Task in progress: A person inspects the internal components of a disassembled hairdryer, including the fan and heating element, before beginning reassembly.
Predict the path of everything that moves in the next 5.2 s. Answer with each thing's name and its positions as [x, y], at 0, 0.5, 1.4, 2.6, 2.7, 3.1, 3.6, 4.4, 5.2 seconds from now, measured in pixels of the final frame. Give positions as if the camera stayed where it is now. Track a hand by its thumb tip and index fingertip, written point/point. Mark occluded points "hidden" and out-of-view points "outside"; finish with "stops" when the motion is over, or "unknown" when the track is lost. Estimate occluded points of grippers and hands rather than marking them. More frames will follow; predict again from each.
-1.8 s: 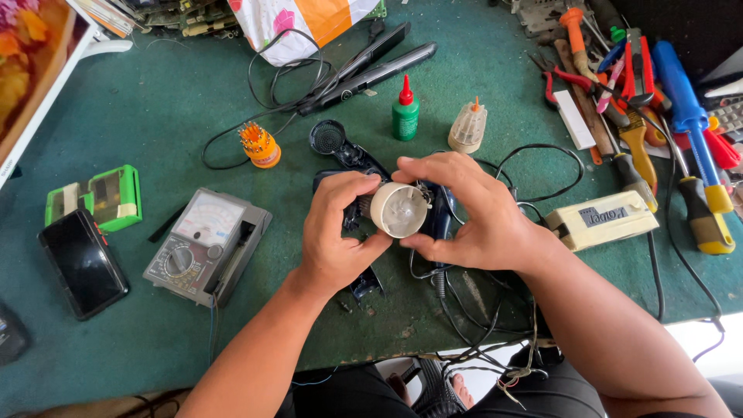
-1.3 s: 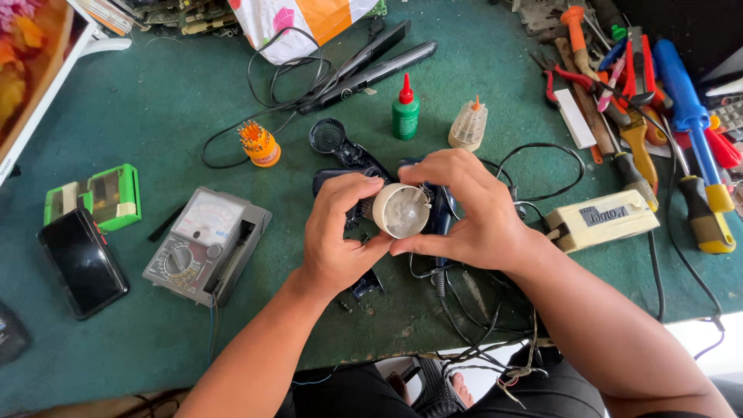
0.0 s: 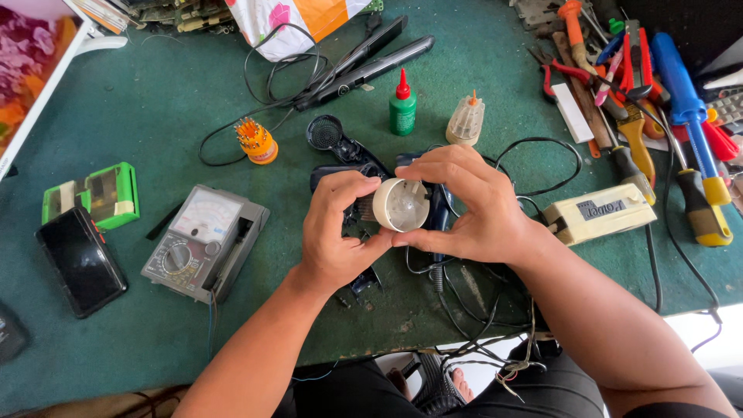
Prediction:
white plastic ring: [402, 204] [415, 189] [422, 181] [440, 167] [430, 172] [410, 186] [406, 190] [410, 191] [416, 198]
fan and heating element assembly: [388, 206] [373, 197] [379, 198] [377, 194] [377, 193] [375, 199] [375, 201] [375, 209] [379, 217]
left hand: [398, 213]/[373, 181] [384, 206]/[362, 171] [387, 209]/[370, 177] [386, 208]/[362, 174] [384, 209]/[360, 173] [389, 216]/[365, 175] [390, 217]/[368, 178] [392, 218]/[371, 193] [399, 224]/[377, 202]
right hand: [391, 237]/[405, 176] [409, 226]/[418, 154] [422, 225]/[439, 152] [432, 201]/[438, 129] [427, 207]/[440, 144] [416, 223]/[416, 159] [411, 228]/[408, 164] [418, 218]/[404, 165] [423, 233]/[409, 176]

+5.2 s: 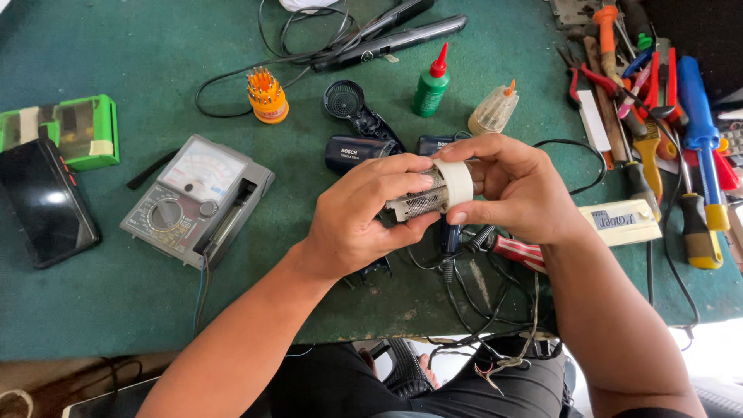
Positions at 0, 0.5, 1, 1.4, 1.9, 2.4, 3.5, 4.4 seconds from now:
white plastic ring: [455, 183] [428, 183] [423, 195] [422, 196] [423, 189] [425, 192] [465, 183] [417, 236]
fan and heating element assembly: [418, 199] [419, 178] [424, 192] [424, 194] [426, 187] [428, 191] [359, 144] [402, 155]
left hand: [435, 209]/[423, 182] [403, 197]/[402, 150] [400, 204]/[412, 159] [397, 198]/[415, 162] [384, 200]/[413, 159] [391, 204]/[414, 158] [333, 155]/[348, 116] [379, 163]/[385, 130]
right hand: [457, 222]/[450, 159] [426, 211]/[452, 150] [422, 221]/[445, 166] [422, 220]/[446, 169] [430, 214]/[455, 156] [425, 237]/[452, 155] [462, 206]/[452, 155] [438, 209]/[451, 133]

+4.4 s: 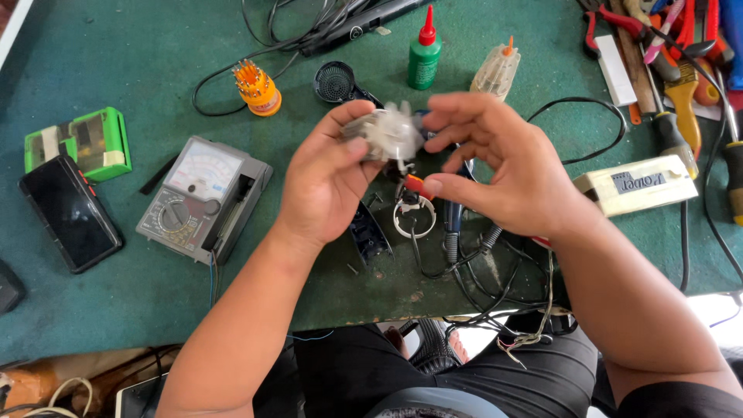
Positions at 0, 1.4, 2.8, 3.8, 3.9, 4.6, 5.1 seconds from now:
fan and heating element assembly: [387, 135] [457, 112] [432, 153] [438, 143] [435, 139] [378, 119] [373, 129]
dark blue hairdryer barrel housing: hidden [380, 133] [395, 144] [401, 159] [398, 159] [370, 142] [368, 141]
left hand: [363, 146]/[367, 110] [372, 165]/[376, 98] [400, 164]/[386, 114] [416, 184]/[406, 123] [416, 184]/[403, 122] [392, 161]/[361, 102] [387, 152]/[350, 103]
right hand: [425, 188]/[432, 105] [474, 137]/[501, 60] [429, 186]/[468, 101] [429, 165]/[452, 90] [424, 167]/[450, 93] [423, 181]/[440, 125] [438, 165]/[432, 134]

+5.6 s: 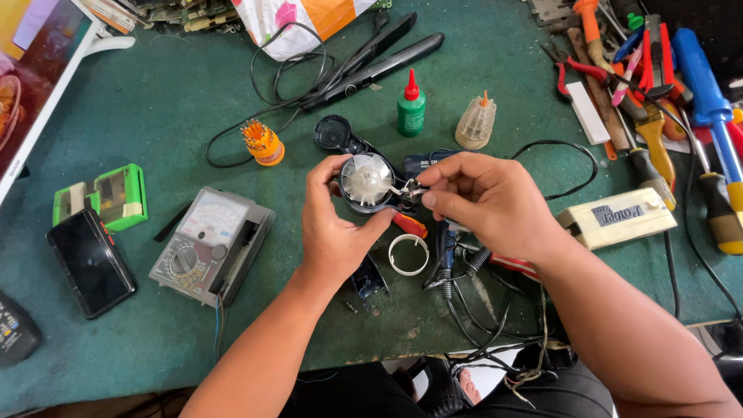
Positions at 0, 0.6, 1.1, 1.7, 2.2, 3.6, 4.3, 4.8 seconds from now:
fan and heating element assembly: [367, 179] [368, 176] [375, 190] [374, 193] [371, 201] [352, 172] [369, 171] [369, 155]
left hand: [389, 205]/[342, 157] [395, 208]/[343, 157] [391, 197]/[351, 167] [401, 204]/[350, 163] [405, 216]/[360, 170] [391, 208]/[351, 167] [388, 202]/[380, 182] [362, 189]/[372, 174]
right hand: [429, 202]/[425, 182] [428, 196]/[426, 178] [418, 215]/[425, 182] [420, 219]/[427, 188] [419, 222]/[424, 192] [425, 234]/[413, 176] [415, 219]/[416, 190] [430, 191]/[426, 173]

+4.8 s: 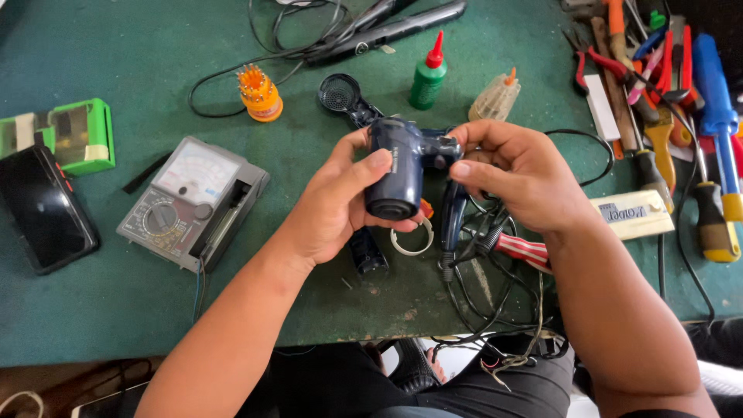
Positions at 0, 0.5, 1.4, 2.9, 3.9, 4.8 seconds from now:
fan and heating element assembly: [392, 120] [395, 127] [400, 141] [399, 161] [398, 198] [402, 236]
dark blue hairdryer barrel housing: [395, 170] [399, 173] [395, 180] [376, 185] [375, 196] [395, 209]
left hand: [386, 156]/[391, 142] [386, 159]/[384, 148] [392, 196]/[388, 117] [396, 210]/[392, 127] [420, 227]/[406, 152] [407, 218]/[399, 197]
right hand: [453, 169]/[449, 148] [448, 180]/[453, 153] [447, 193]/[465, 174] [449, 194]/[449, 171] [451, 218]/[442, 211] [450, 221]/[454, 196]

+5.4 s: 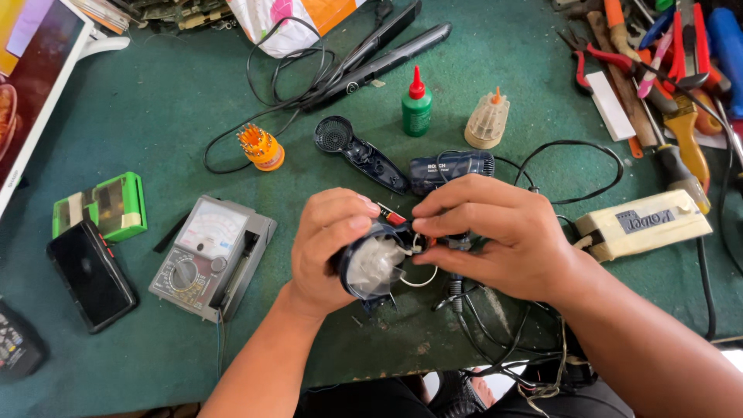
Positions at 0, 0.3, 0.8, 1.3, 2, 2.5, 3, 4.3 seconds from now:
fan and heating element assembly: [374, 265] [363, 254] [369, 186] [362, 176] [365, 223] [381, 236] [376, 239] [369, 242]
dark blue hairdryer barrel housing: [366, 247] [359, 240] [363, 209] [364, 217] [359, 230] [365, 235] [367, 239] [365, 243]
left hand: [388, 244]/[364, 224] [388, 249]/[349, 211] [377, 226]/[355, 158] [361, 212]/[357, 170] [364, 254]/[356, 186] [404, 269]/[373, 193] [400, 263]/[370, 201] [399, 260]/[376, 209]
right hand: [419, 257]/[420, 230] [418, 253]/[417, 221] [419, 208]/[418, 198] [423, 225]/[420, 188] [410, 247]/[401, 222] [420, 231]/[401, 208] [417, 235]/[432, 228] [418, 240]/[428, 222]

